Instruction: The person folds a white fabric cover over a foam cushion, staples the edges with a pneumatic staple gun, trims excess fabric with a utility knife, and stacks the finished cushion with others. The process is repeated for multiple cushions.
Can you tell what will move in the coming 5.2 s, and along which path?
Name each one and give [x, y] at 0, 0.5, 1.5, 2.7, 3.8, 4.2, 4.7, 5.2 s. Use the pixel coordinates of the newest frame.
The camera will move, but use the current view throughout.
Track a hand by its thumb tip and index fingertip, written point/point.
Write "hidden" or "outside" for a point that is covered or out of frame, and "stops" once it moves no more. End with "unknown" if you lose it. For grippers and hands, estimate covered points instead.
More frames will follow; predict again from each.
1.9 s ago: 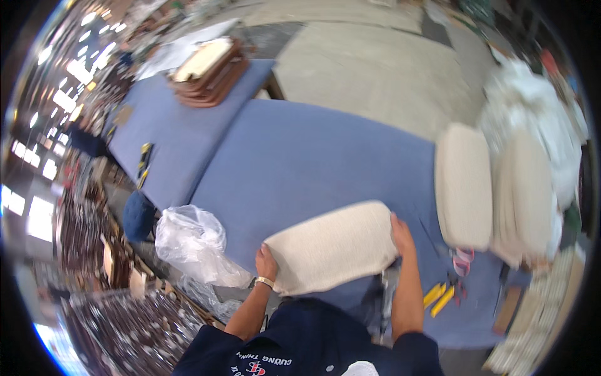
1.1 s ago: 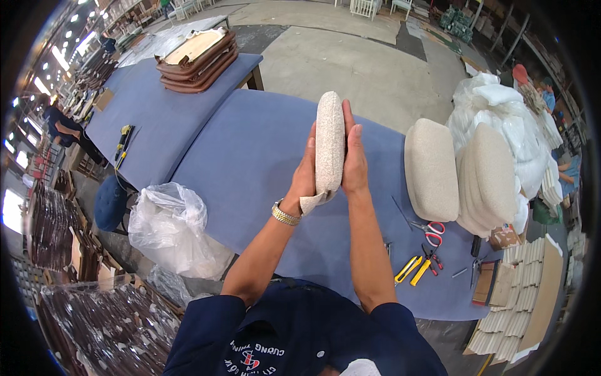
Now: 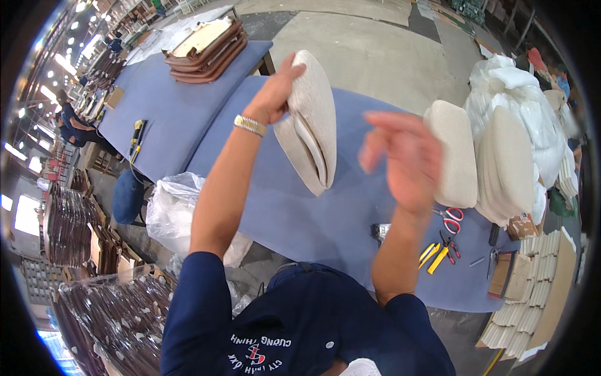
cream fabric-covered cushion: [312, 120] [334, 120] [288, 205] [346, 225] [359, 217] [353, 225] [360, 235] [364, 244]
left hand: [306, 64]/[297, 57] [337, 67]/[323, 56] [267, 254]/[255, 206] [384, 189]/[384, 160] [386, 184]/[383, 180] [397, 182]/[390, 179] [403, 182]/[400, 178] [409, 191]/[404, 188]
right hand: [395, 141]/[369, 119] [527, 339]/[504, 327] [338, 154]/[321, 162] [385, 206]/[368, 197] [400, 189]/[402, 176] [405, 188]/[406, 177] [413, 186]/[413, 177] [418, 193]/[417, 183]

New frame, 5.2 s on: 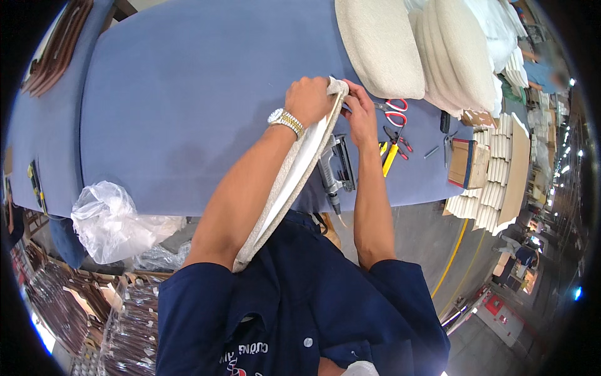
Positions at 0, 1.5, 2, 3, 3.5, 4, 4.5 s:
cream fabric-covered cushion: [294, 174] [272, 153] [268, 152] [291, 165] [306, 173] [283, 172] [254, 163]
left hand: [332, 95]/[324, 91] [305, 87]/[307, 77] [310, 84]/[309, 80] [326, 92]/[321, 88] [342, 101]/[330, 98] [321, 116]/[316, 104] [305, 131]/[306, 119]
right hand: [345, 95]/[341, 81] [317, 87]/[321, 74] [318, 88]/[319, 75] [336, 85]/[337, 83] [353, 94]/[349, 88] [351, 92]/[317, 87] [328, 86]/[301, 86]

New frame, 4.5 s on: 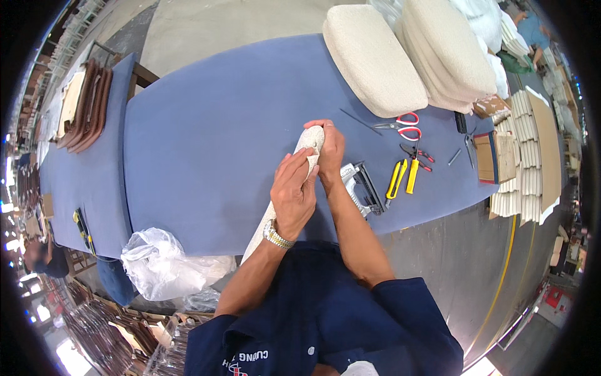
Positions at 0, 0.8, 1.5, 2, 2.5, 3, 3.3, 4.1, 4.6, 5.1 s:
cream fabric-covered cushion: [277, 202] [278, 180] [283, 167] [283, 198] [271, 230] [219, 243] [237, 244] [251, 204] [263, 197] [269, 191]
left hand: [313, 167]/[312, 157] [318, 162]/[323, 151] [318, 164]/[324, 156] [237, 227]/[236, 214] [199, 220]/[202, 198] [135, 259]/[133, 210] [124, 218]/[138, 193] [227, 197]/[250, 180] [256, 176]/[258, 158] [255, 152]/[251, 139]
right hand: [328, 122]/[307, 127] [319, 140]/[312, 120] [318, 137]/[313, 121] [342, 151]/[342, 141] [335, 228]/[348, 204] [310, 250]/[311, 238] [318, 274]/[349, 247] [253, 269]/[259, 242] [266, 235]/[284, 203] [272, 159]/[275, 135]

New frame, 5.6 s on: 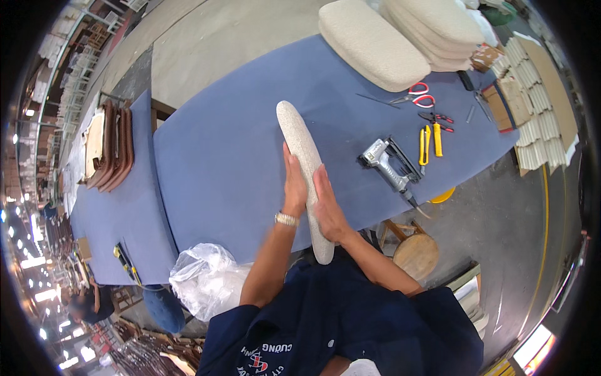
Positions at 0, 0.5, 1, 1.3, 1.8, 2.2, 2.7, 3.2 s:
cream fabric-covered cushion: [309, 177] [313, 176] [335, 187] [373, 263] [408, 359] [443, 330] [461, 308] [457, 308]
left hand: [295, 159]/[288, 149] [301, 192]/[298, 172] [310, 193]/[326, 187] [362, 233]/[376, 237] [421, 345]/[423, 331] [458, 328]/[450, 317] [465, 306]/[464, 296] [452, 309]/[454, 299]
right hand: [316, 200]/[319, 170] [308, 231]/[327, 205] [332, 250]/[355, 227] [345, 340]/[372, 315] outside/[424, 375] [391, 370]/[391, 363] [375, 353]/[368, 349] outside

